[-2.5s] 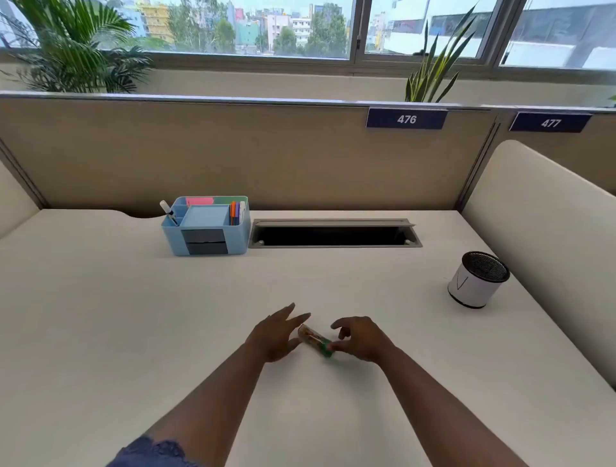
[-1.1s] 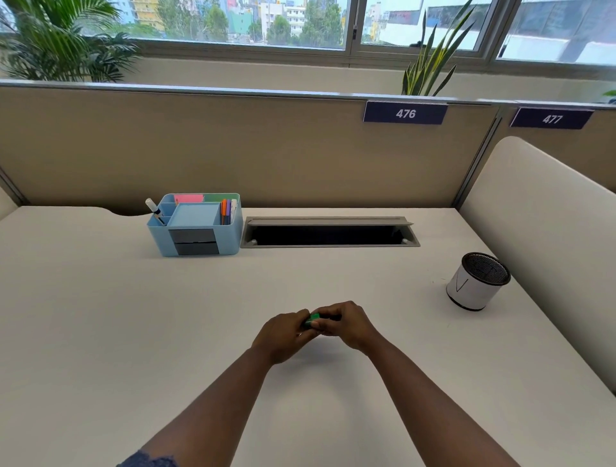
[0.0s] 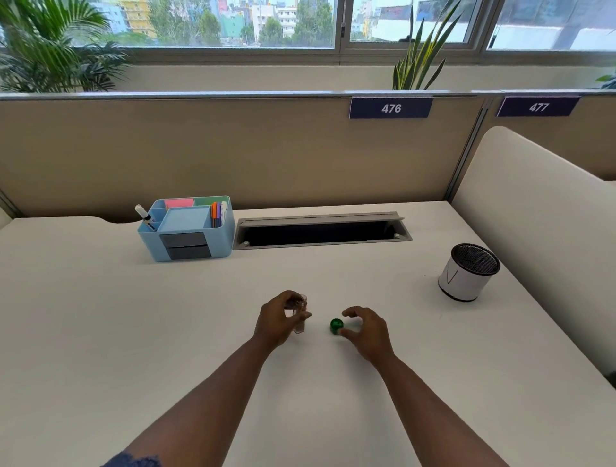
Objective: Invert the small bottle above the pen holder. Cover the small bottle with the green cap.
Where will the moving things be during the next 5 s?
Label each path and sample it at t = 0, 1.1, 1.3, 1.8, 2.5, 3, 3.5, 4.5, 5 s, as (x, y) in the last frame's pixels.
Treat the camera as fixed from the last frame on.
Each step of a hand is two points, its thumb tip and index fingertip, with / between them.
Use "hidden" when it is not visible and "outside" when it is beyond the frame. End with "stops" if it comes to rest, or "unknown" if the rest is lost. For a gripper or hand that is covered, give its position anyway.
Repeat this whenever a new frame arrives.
small clear bottle: (300, 315) (458, 255) (485, 258) (490, 266) (493, 264) (393, 246) (300, 262) (296, 277) (308, 273)
green bottle cap: (336, 326) hidden hidden hidden hidden (341, 325) (335, 324) (332, 266) (315, 257)
left hand: (309, 315)/(302, 302) (375, 328)/(362, 301) (370, 327)/(363, 301) (368, 325)/(364, 300) (368, 325)/(363, 300) (377, 261)/(369, 260) (303, 258)/(298, 253) (305, 276)/(302, 274) (315, 276)/(315, 272)
right hand: (339, 332)/(343, 318) (463, 267)/(466, 264) (488, 269)/(494, 268) (491, 273)/(500, 263) (498, 273)/(507, 260) (405, 255)/(401, 257) (326, 334)/(321, 312) (328, 268)/(328, 263) (318, 257)/(319, 254)

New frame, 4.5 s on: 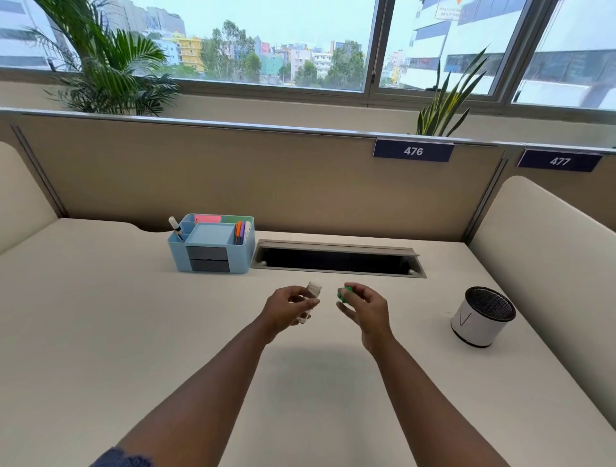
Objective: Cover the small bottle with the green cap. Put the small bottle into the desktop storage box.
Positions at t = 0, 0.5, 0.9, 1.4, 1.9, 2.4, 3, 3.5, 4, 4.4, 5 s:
small clear bottle: (309, 299) (321, 296) (322, 300) (324, 304) (321, 306) (327, 308) (324, 312) (301, 304) (249, 269) (209, 238) hidden
green bottle cap: (345, 293) (330, 281) (329, 285) (332, 294) (332, 303) (335, 298) (335, 308) (316, 296) (261, 261) (220, 233) (183, 229)
left hand: (318, 300)/(315, 298) (328, 300)/(328, 297) (328, 305)/(327, 300) (331, 309)/(330, 307) (334, 311)/(330, 304) (331, 306)/(338, 319) (332, 317)/(333, 323) (254, 323)/(232, 295) (203, 336)/(171, 308) (198, 325)/(166, 298) (198, 311)/(169, 288)
right hand: (340, 294)/(341, 289) (333, 282)/(334, 279) (329, 287)/(328, 275) (333, 299)/(331, 286) (329, 291)/(337, 303) (340, 311)/(333, 292) (340, 323)/(334, 305) (315, 307)/(315, 291) (259, 267)/(261, 255) (218, 239)/(220, 227) (184, 236)/(178, 227)

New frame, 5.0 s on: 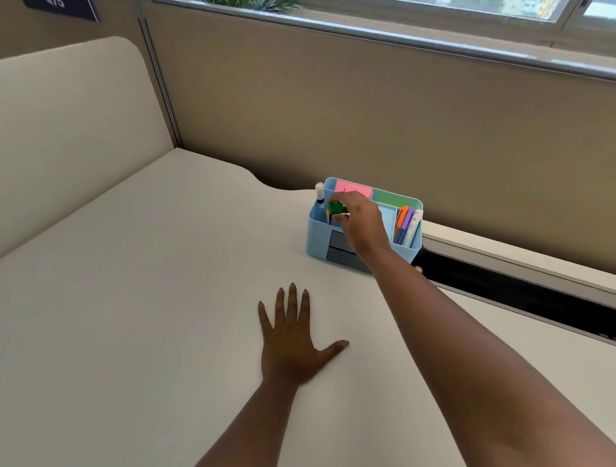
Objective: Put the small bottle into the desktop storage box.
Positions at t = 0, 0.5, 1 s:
green bottle cap: (337, 207) (330, 214) (320, 219)
left hand: (344, 336)/(303, 283) (343, 338)/(303, 285) (337, 325)/(297, 283)
right hand: (336, 217)/(329, 201) (341, 223)/(324, 207) (447, 223)/(416, 196)

